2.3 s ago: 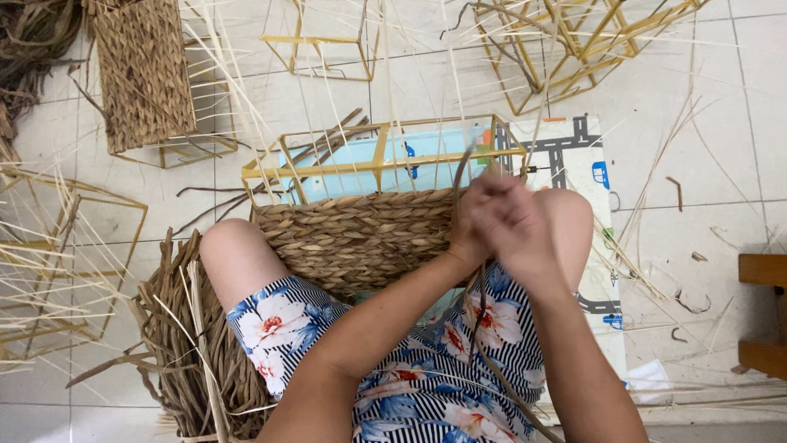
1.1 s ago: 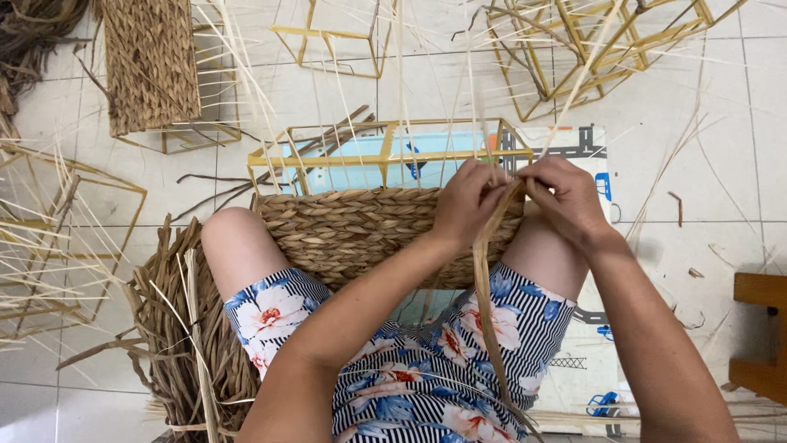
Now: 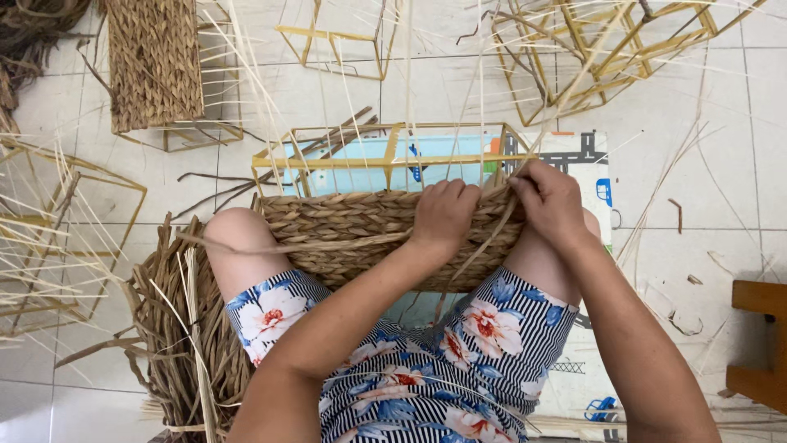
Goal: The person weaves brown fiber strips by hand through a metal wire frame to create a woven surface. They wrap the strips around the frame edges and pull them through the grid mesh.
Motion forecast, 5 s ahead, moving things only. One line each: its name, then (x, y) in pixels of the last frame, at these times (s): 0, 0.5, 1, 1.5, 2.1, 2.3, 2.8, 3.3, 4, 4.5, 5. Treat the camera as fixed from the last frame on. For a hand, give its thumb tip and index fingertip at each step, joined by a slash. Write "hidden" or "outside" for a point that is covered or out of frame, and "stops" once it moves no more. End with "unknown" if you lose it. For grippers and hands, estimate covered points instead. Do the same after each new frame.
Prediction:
brown fiber strip: (350, 244) (326, 250) (335, 250) (348, 245) (351, 254) (334, 259) (345, 249) (333, 216) (349, 163) (339, 219) (331, 218)
left hand: (472, 199)/(473, 195) (459, 178)/(459, 165) (454, 195)/(453, 190) (486, 227)/(486, 223) (502, 253)/(503, 209) (461, 196)/(460, 175) (451, 225)/(457, 204) (445, 195)/(436, 190) (469, 202)/(478, 213) (445, 203)/(440, 196) (419, 192)/(424, 189)
right hand: (512, 178)/(518, 176) (514, 175)/(521, 171) (499, 182)/(504, 176) (500, 183)/(503, 177) (483, 186)/(489, 184) (492, 195)/(484, 184) (490, 169)/(488, 167) (476, 189)/(479, 176) (484, 187)/(489, 179) (479, 180)/(474, 174) (473, 177)/(477, 168)

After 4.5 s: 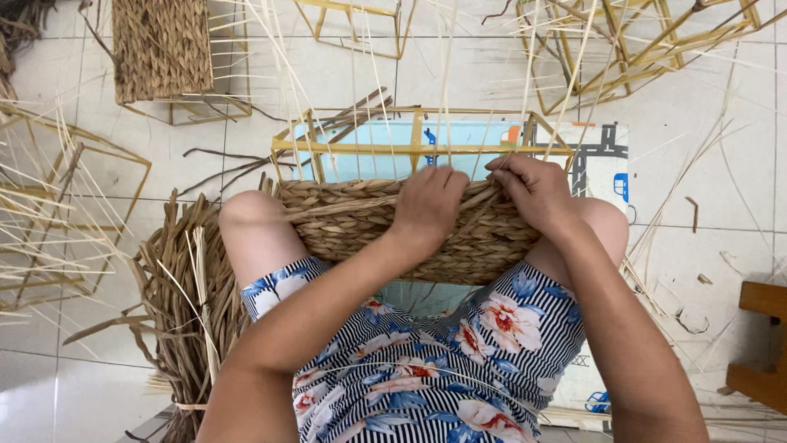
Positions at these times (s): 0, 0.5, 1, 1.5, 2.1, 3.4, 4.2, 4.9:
yellow wire basket frame with woven panel: (416, 203) (413, 202) (421, 201) (424, 197) (416, 208) (436, 193) (405, 215) (414, 213)
brown fiber strip: (350, 207) (341, 206) (337, 204) (394, 268) hidden (417, 252) (383, 265) (445, 218)
brown fiber strip: hidden hidden hidden hidden hidden (229, 258) (332, 282) (289, 274)
left hand: (462, 195)/(457, 188) (433, 182)/(438, 179) (416, 207)/(420, 195) (487, 169)/(490, 148) (460, 193)/(457, 175) (233, 266)/(233, 273) (309, 301)/(323, 278) (429, 217)/(428, 206)
right hand: (497, 173)/(492, 166) (491, 170)/(496, 160) (472, 175)/(479, 172) (491, 197)/(486, 186) (478, 186)/(472, 177) (514, 177)/(522, 174) (479, 221)/(487, 193) (507, 203)/(530, 171)

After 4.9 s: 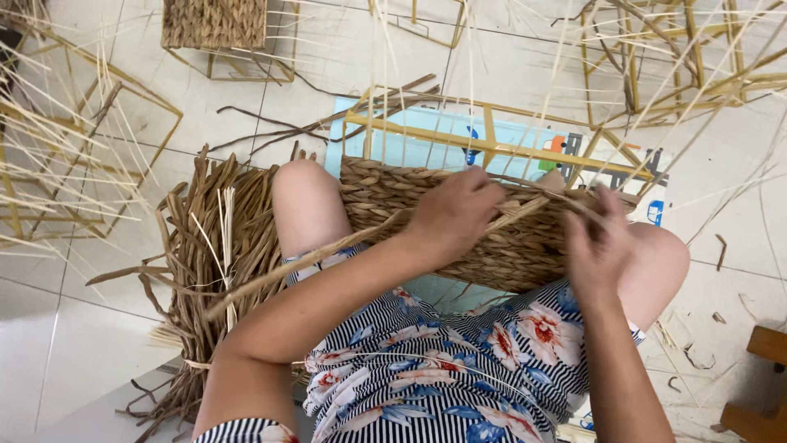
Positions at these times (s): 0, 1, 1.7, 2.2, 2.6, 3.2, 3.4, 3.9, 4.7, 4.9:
brown fiber strip: (514, 215) (525, 212) (450, 155) (399, 178) (362, 196) (373, 171) (375, 168) hidden hidden hidden
brown fiber strip: (344, 242) (384, 209) (376, 213) (448, 129) (463, 241) (427, 209) (415, 199) (387, 174) (374, 130) (366, 141)
left hand: (497, 211)/(499, 200) (514, 218)/(518, 206) (505, 198)/(512, 186) (521, 197)/(520, 203) (486, 188)/(486, 185) (474, 178)/(476, 171) (479, 180)/(479, 173) (506, 171)/(506, 165) (480, 172)/(489, 158) (472, 178)/(477, 170)
right hand: (572, 212)/(605, 184) (547, 178)/(544, 173) (528, 188)/(529, 180) (531, 183)/(537, 175) (526, 182)/(524, 176) (531, 175)/(540, 171) (502, 192)/(509, 176) (517, 196)/(522, 186) (502, 189)/(504, 177) (506, 181)/(508, 177)

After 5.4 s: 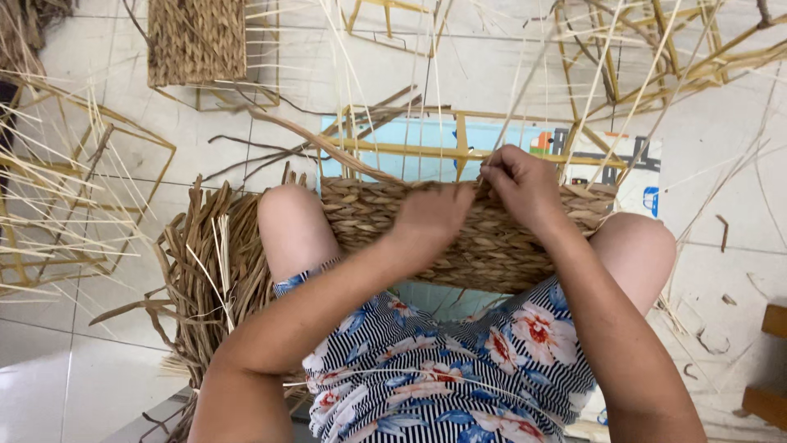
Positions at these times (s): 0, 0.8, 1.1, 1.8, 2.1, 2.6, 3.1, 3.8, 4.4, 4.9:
brown fiber strip: (350, 161) (412, 160) (359, 122) (619, 168) (488, 258) (483, 175) (582, 201) (572, 205) (555, 169) (471, 175)
left hand: (446, 206)/(455, 190) (413, 176)/(407, 157) (406, 195)/(411, 181) (473, 175)/(474, 163) (476, 166)/(474, 162) (458, 162)/(458, 161) (458, 172)/(457, 164) (456, 181)/(450, 168) (455, 187)/(453, 181) (459, 192)/(452, 171)
right hand: (486, 170)/(490, 171) (465, 184)/(469, 178) (467, 183)/(473, 176) (478, 179)/(482, 165) (483, 178)/(489, 168) (477, 171)/(487, 158) (477, 170)/(480, 162) (484, 170)/(494, 166) (496, 167)/(508, 162) (487, 172)/(495, 168)

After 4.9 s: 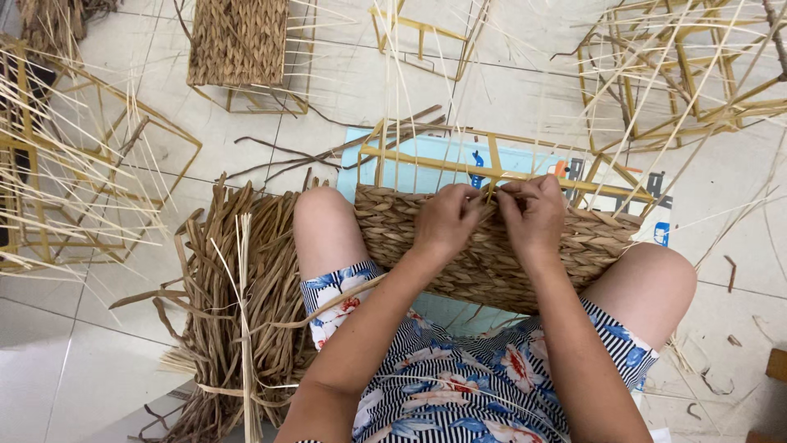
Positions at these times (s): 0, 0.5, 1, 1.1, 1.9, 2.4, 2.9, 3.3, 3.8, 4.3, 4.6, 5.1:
brown fiber strip: (489, 197) (466, 199) (435, 224) (466, 211) (367, 216) (359, 232) (354, 209) (373, 162) (376, 150) (355, 125) (357, 153) (340, 157)
left hand: (476, 211)/(471, 191) (434, 207)/(433, 206) (426, 230)/(420, 222) (423, 229)/(418, 221) (462, 206)/(465, 201) (464, 217)/(467, 202) (452, 201)/(452, 195) (464, 200)/(463, 202) (466, 215)/(473, 210) (434, 202)/(429, 198) (465, 226)/(447, 210) (439, 201)/(437, 199)
right hand: (505, 195)/(513, 192) (500, 202)/(505, 191) (433, 202)/(441, 201) (399, 228)/(397, 221) (505, 205)/(501, 194) (500, 204)/(492, 197) (471, 203)/(473, 192) (483, 203)/(489, 199) (470, 206)/(472, 199) (475, 193)/(473, 190) (475, 196)/(474, 191) (464, 198)/(471, 185)

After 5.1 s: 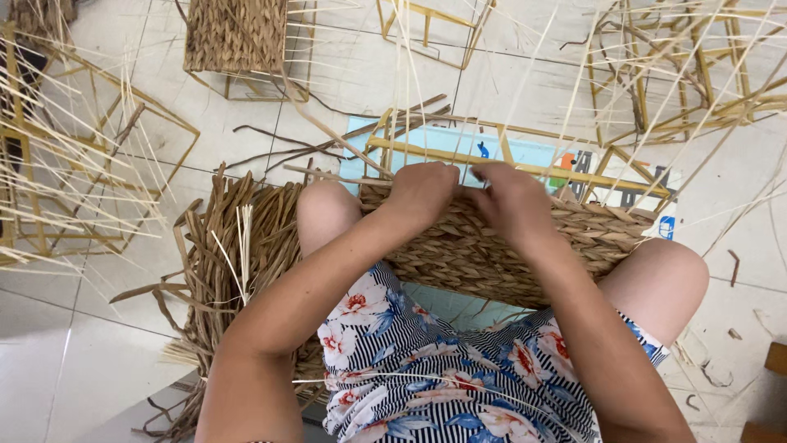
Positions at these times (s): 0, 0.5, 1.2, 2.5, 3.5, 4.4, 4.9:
brown fiber strip: (344, 144) (330, 162) (383, 200) (391, 180) (398, 180) (420, 194) (358, 195)
brown fiber strip: hidden hidden hidden (281, 230) (273, 214) (408, 208) (347, 215)
left hand: (446, 190)/(444, 188) (419, 210)/(420, 203) (455, 212)/(453, 209) (283, 250)/(280, 248) (289, 260)/(297, 250) (343, 206)/(343, 192) (453, 209)/(457, 196)
right hand: (474, 186)/(481, 173) (467, 188)/(472, 183) (461, 189)/(462, 183) (502, 175)/(504, 170) (466, 217)/(462, 209) (523, 205)/(525, 201) (500, 189)/(497, 179)

